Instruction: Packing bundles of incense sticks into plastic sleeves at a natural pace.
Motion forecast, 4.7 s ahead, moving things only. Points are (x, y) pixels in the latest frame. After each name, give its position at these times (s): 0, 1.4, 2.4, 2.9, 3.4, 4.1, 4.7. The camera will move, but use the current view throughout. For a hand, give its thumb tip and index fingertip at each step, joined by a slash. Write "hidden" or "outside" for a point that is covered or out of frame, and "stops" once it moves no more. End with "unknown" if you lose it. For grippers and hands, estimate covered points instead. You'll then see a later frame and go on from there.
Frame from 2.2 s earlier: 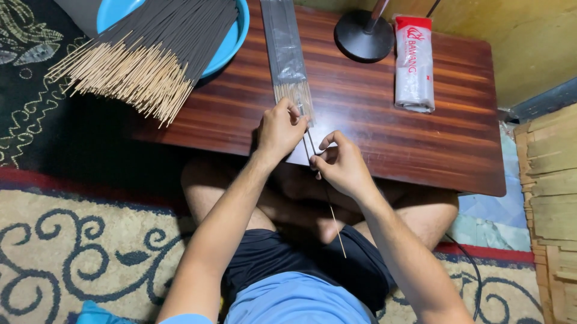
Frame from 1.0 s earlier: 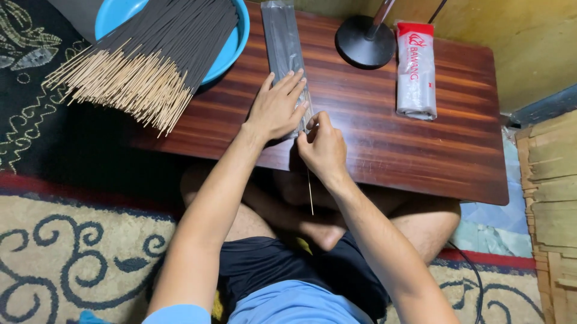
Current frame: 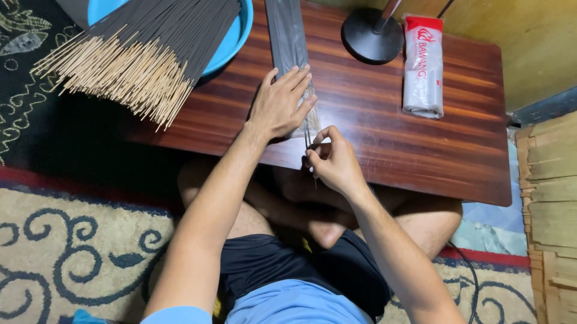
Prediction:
black incense stick: (305, 123) (298, 75) hidden hidden hidden hidden hidden
right hand: (312, 154)/(316, 143) (308, 137)/(316, 123) (306, 132)/(320, 123) (306, 134)/(317, 122) (311, 134)/(317, 124) (315, 136)/(318, 133) (317, 137)/(323, 135)

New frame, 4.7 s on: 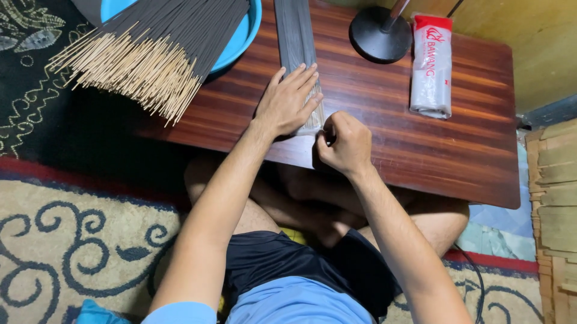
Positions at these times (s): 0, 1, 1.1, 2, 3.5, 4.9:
black incense stick: hidden hidden hidden hidden (261, 63) (353, 126)
left hand: (320, 97)/(315, 75) (198, 51)/(198, 44) (198, 52)/(196, 48) (200, 44)/(193, 39) (288, 75)/(290, 56) (289, 92)/(299, 89)
right hand: (323, 134)/(329, 131) (323, 127)/(329, 124) (323, 128)/(330, 125) (322, 127)/(329, 125) (328, 114)/(325, 109) (320, 117)/(322, 106)

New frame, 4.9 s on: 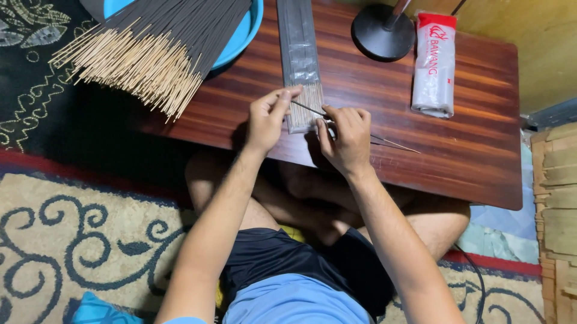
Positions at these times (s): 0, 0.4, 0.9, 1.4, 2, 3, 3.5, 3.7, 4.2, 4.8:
black incense stick: (353, 127) (368, 123) (345, 156) (336, 194) (328, 187) (323, 140) (321, 137) (319, 130) (314, 111) (312, 94)
left hand: (289, 93)/(299, 90) (307, 133)/(309, 107) (312, 118)/(307, 114) (315, 117)/(305, 111) (317, 121)/(309, 120) (320, 89)/(319, 70) stops
right hand: (320, 118)/(322, 106) (336, 108)/(336, 103) (335, 139)/(335, 127) (323, 147)/(330, 142) (322, 161)/(334, 158) (318, 127)/(330, 125) (321, 137)/(331, 134) (320, 138)/(329, 136) (321, 144)/(328, 141) (319, 138)/(326, 135)

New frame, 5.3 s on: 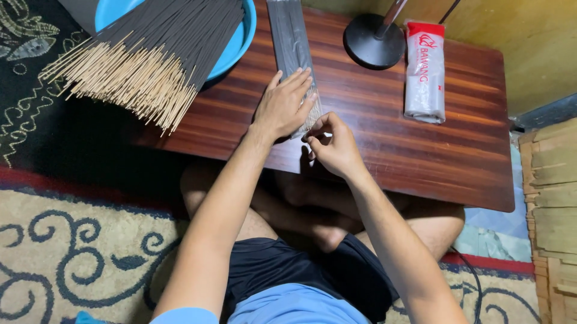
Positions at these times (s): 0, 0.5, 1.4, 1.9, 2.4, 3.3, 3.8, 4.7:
black incense stick: (303, 83) (302, 71) hidden hidden hidden hidden hidden hidden
left hand: (315, 96)/(310, 80) (315, 97)/(310, 81) (314, 97)/(309, 80) (313, 96)/(309, 80) (313, 96)/(309, 80) (313, 96)/(309, 80) (305, 89)/(308, 73) (310, 94)/(309, 83)
right hand: (311, 138)/(316, 130) (312, 133)/(319, 122) (308, 130)/(323, 118) (315, 130)/(323, 118) (312, 132)/(321, 122) (322, 129)/(321, 125) (321, 137)/(320, 123) (313, 127)/(316, 123)

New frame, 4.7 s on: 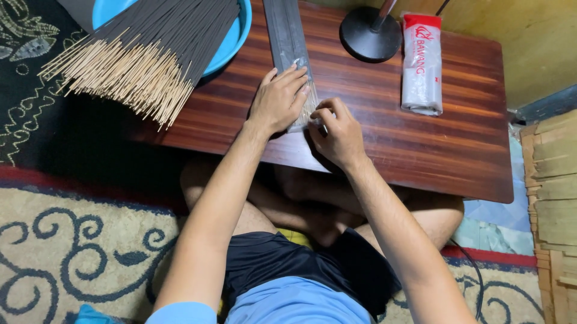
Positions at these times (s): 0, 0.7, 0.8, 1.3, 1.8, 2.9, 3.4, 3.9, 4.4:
black incense stick: hidden hidden hidden hidden hidden hidden (306, 30) (244, 38) (244, 78)
left hand: (308, 90)/(306, 79) (308, 90)/(306, 78) (307, 91)/(304, 75) (436, 254)/(426, 240) unknown
right hand: (311, 122)/(314, 117) (307, 129)/(315, 111) (313, 134)/(317, 114) (319, 131)/(322, 112) (317, 131)/(318, 112) (320, 132)/(319, 111) (316, 126)/(318, 112) (318, 114)/(315, 108) (330, 108)/(331, 99)

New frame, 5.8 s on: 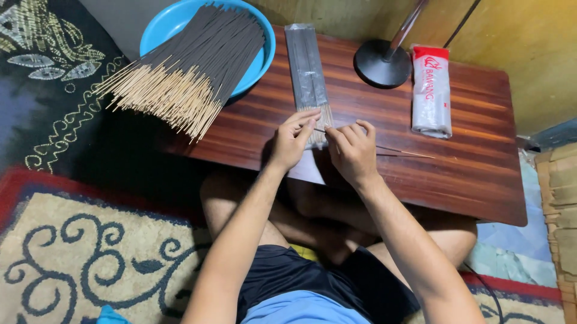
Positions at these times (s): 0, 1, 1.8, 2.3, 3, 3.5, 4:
black incense stick: (370, 145) (349, 214) (330, 193) (328, 173) (323, 160) (319, 137) (316, 109)
left hand: (315, 122)/(320, 114) (317, 136)/(312, 133) (323, 146)/(316, 143) (313, 118)/(309, 116) (323, 115)/(319, 97) stops
right hand: (329, 134)/(326, 127) (326, 161)/(328, 160) (322, 162)/(324, 156) (324, 163)/(326, 157) (324, 160)/(331, 156) (321, 155)/(330, 152) (320, 144)/(328, 141)

